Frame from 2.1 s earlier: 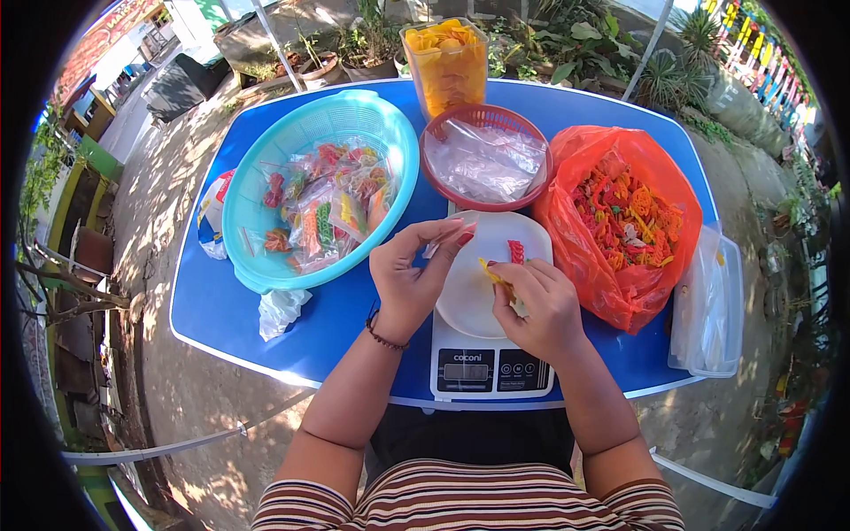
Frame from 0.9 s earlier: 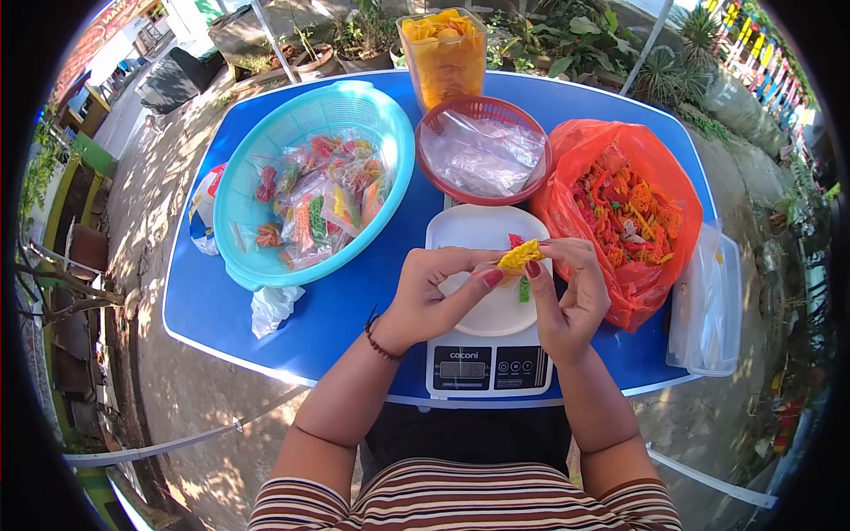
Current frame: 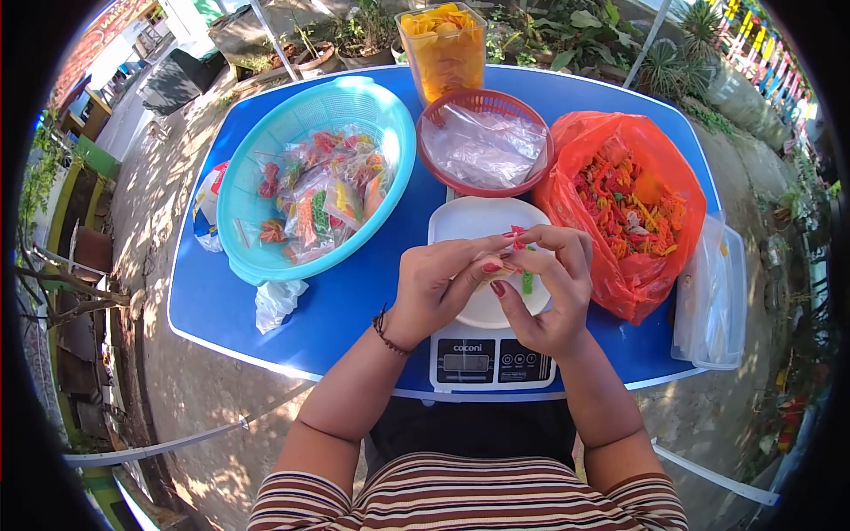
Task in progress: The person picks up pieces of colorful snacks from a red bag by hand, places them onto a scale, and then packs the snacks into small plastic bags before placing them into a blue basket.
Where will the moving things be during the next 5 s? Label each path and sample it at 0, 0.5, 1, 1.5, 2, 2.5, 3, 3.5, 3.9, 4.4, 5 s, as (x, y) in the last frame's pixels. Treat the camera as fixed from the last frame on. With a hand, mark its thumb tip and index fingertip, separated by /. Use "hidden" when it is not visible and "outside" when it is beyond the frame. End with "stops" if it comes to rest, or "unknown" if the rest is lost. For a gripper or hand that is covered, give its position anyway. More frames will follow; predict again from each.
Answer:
small clear zip bag: (502, 268) (497, 263) (454, 243) (467, 249) (488, 273) (488, 274) (490, 266) (472, 253) (471, 263) (482, 262) (487, 268)
yellow lattice snack: (509, 269) (482, 264) (455, 259) (466, 265) (488, 288) (481, 291) (475, 283) (468, 274) (471, 279) (478, 279) (487, 279)
red lattice snack: (518, 239) (518, 239) (518, 246) (531, 238) (541, 241) (518, 257) hidden hidden hidden hidden hidden
green lattice snack: (527, 280) (527, 280) (527, 280) (527, 280) (527, 280) (527, 280) (527, 280) (532, 272) (535, 240) (532, 250) (526, 256)
left hand: (494, 262)/(504, 239) (495, 260)/(503, 253) (427, 209)/(468, 210) (469, 234)/(476, 221) (501, 274)/(504, 249) (490, 257)/(507, 248) (492, 268)/(506, 237) (465, 233)/(481, 222) (485, 252)/(486, 228) (498, 275)/(502, 249) (493, 259)/(500, 241)
right hand: (507, 280)/(509, 260) (509, 270)/(513, 262) (519, 255)/(525, 227) (532, 247)/(554, 208) (552, 252)/(570, 226) (517, 268)/(530, 257) (500, 281)/(500, 265) (520, 261)/(525, 244) (563, 236)/(570, 226) (566, 247)/(571, 238) (557, 250)/(555, 245)

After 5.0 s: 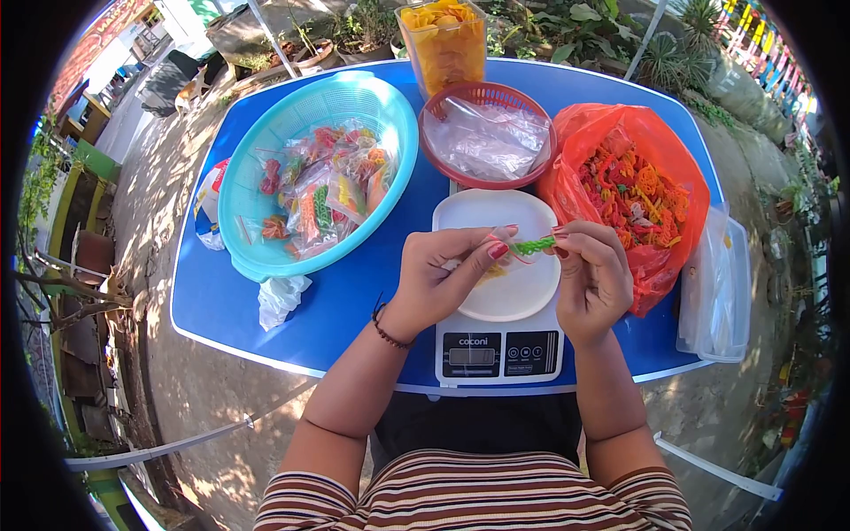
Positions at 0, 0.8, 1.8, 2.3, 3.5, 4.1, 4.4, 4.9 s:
small clear zip bag: (493, 260) (497, 263) (502, 258) (507, 263) (512, 264) (492, 263) (478, 273) (341, 223)
yellow lattice snack: (493, 271) (487, 278) (496, 270) (509, 271) (512, 272) (492, 284) (484, 289) (346, 230)
green lattice snack: (533, 246) (508, 264) (544, 242) (537, 249) hidden (464, 281) (443, 325) (256, 292)
left hand: (498, 251)/(505, 233) (499, 253)/(506, 235) (492, 240)/(507, 231) (506, 257)/(517, 239) (502, 253)/(504, 245) (502, 265)/(502, 254) (456, 258)/(449, 222) (316, 282)/(292, 242)
right hand: (563, 241)/(560, 236) (531, 255)/(534, 251) (573, 237)/(569, 227) (551, 248)/(553, 234) (531, 264)/(539, 260) (522, 264)/(531, 256) (488, 272)/(493, 237) (336, 270)/(328, 237)

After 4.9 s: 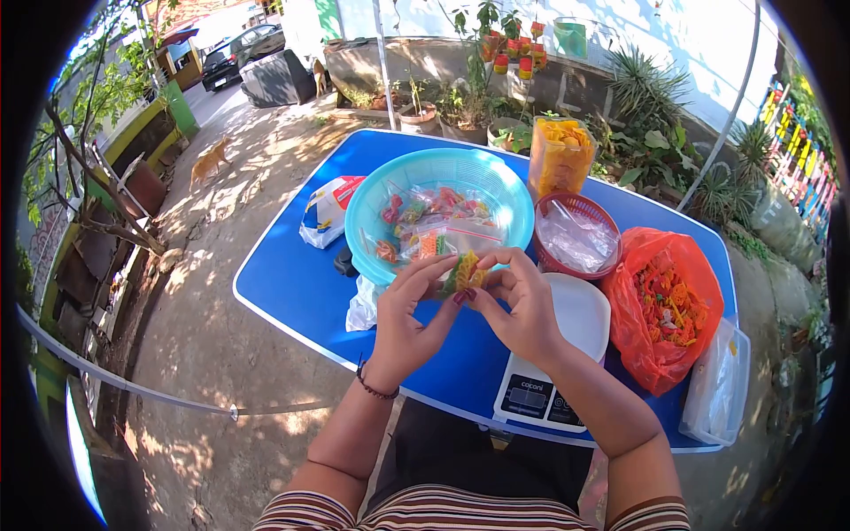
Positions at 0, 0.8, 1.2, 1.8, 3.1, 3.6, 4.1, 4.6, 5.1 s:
small clear zip bag: (464, 265) (426, 259) (412, 251) stops
yellow lattice snack: (470, 271) (426, 258) (407, 252) stops
left hand: (456, 296)/(455, 260) (418, 278)/(415, 245) (502, 310)/(509, 268) (619, 341)/(642, 299) (631, 371)/(632, 345) (629, 390)/(633, 362) (628, 382)/(638, 342) (624, 382)/(633, 345) (622, 349)/(624, 318)
right hand: (471, 293)/(478, 267) (431, 267)/(421, 244) (518, 297)/(515, 272) (643, 321)/(649, 304) (664, 326)/(667, 311) (667, 336)/(665, 330) (673, 341)/(675, 327) (662, 333)/(669, 327) (658, 321)/(663, 307)

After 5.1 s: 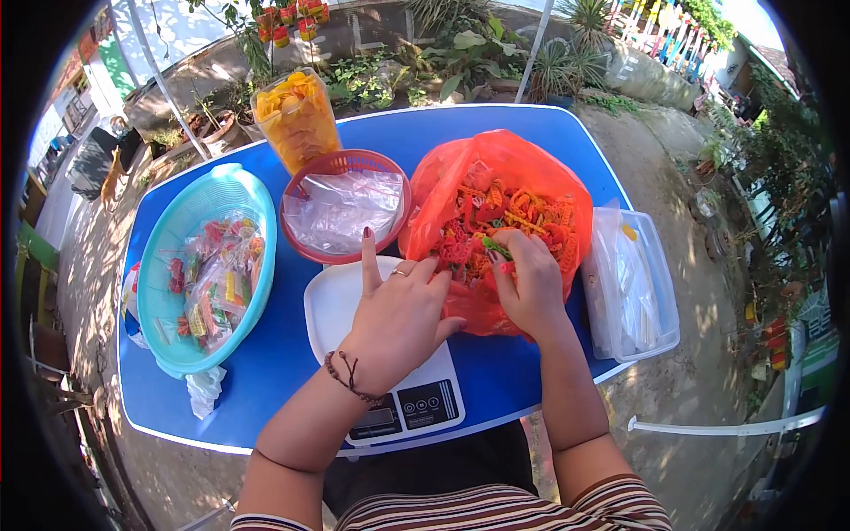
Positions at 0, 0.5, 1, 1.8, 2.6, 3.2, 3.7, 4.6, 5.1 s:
green lattice snack: (494, 247) (449, 253) (388, 261) (374, 345) stops
red lattice snack: (508, 268) (481, 274) (444, 282) (384, 298) (356, 293) stops
left hand: (454, 321)/(440, 282) (446, 312)/(434, 271) (378, 275)/(371, 265) (353, 285)/(344, 279) (444, 303)/(449, 287) (459, 314)/(451, 287) (460, 314)/(446, 298) (457, 311)/(446, 294) (415, 258)/(422, 222)
right hand: (495, 261)/(493, 241) (521, 258)/(515, 232) (397, 282)/(392, 270) (386, 310)/(378, 300) (462, 280)/(457, 258) (519, 229)/(518, 217) (481, 257)/(474, 235) (477, 246)/(473, 226) (493, 243)/(492, 230)

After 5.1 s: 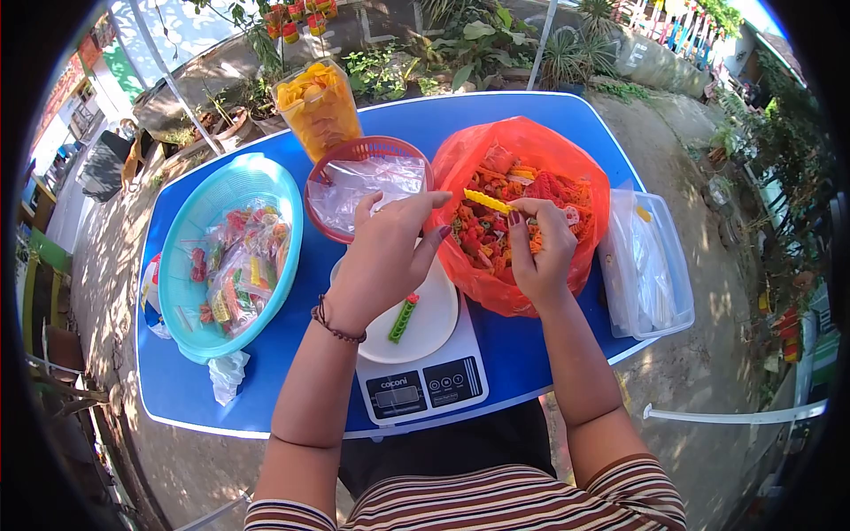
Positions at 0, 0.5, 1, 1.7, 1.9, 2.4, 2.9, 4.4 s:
yellow lattice snack: (487, 202) (433, 243) (389, 303) (381, 285) stops
left hand: (441, 235)/(447, 201) (425, 238)/(426, 212) (391, 263)/(382, 260) (482, 292)/(486, 264) (484, 293)/(483, 262) (484, 293)/(476, 263) (486, 303)/(478, 269) (478, 301)/(470, 270)
right hand: (514, 221)/(513, 208) (455, 274)/(454, 264) (419, 321)/(413, 308) (501, 232)/(508, 200) (510, 227)/(521, 195) (491, 248)/(490, 236) (528, 222)/(526, 195) (551, 199)/(547, 187)

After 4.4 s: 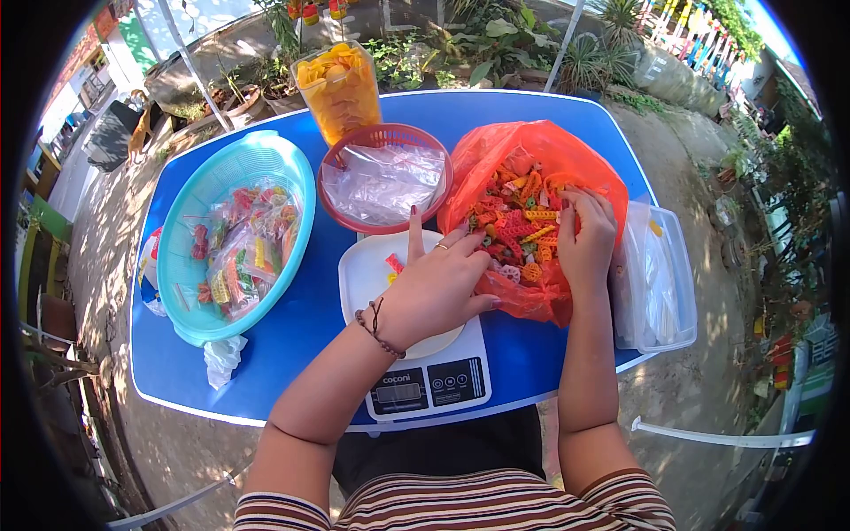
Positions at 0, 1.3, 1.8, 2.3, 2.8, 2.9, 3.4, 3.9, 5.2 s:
curved red snack: hidden hidden hidden (436, 263) (395, 291) (392, 289) (380, 303) stops
small clear zip bag: hidden hidden hidden hidden hidden hidden hidden (391, 212) (380, 253)
left hand: (490, 302)/(484, 269) (498, 307)/(492, 269) (479, 273)/(493, 259) (411, 251)/(418, 236) (381, 270)/(380, 264) (377, 270)/(377, 265) (382, 227)/(384, 227) (376, 229)/(374, 224) (351, 263)/(354, 245)
right hand: (570, 205)/(567, 192) (538, 229)/(539, 219) (544, 218)/(543, 207) (468, 268)/(463, 256) (426, 313)/(421, 298) (425, 310)/(419, 295) (430, 280)/(421, 267) (411, 241)/(411, 210) (428, 276)/(416, 262)

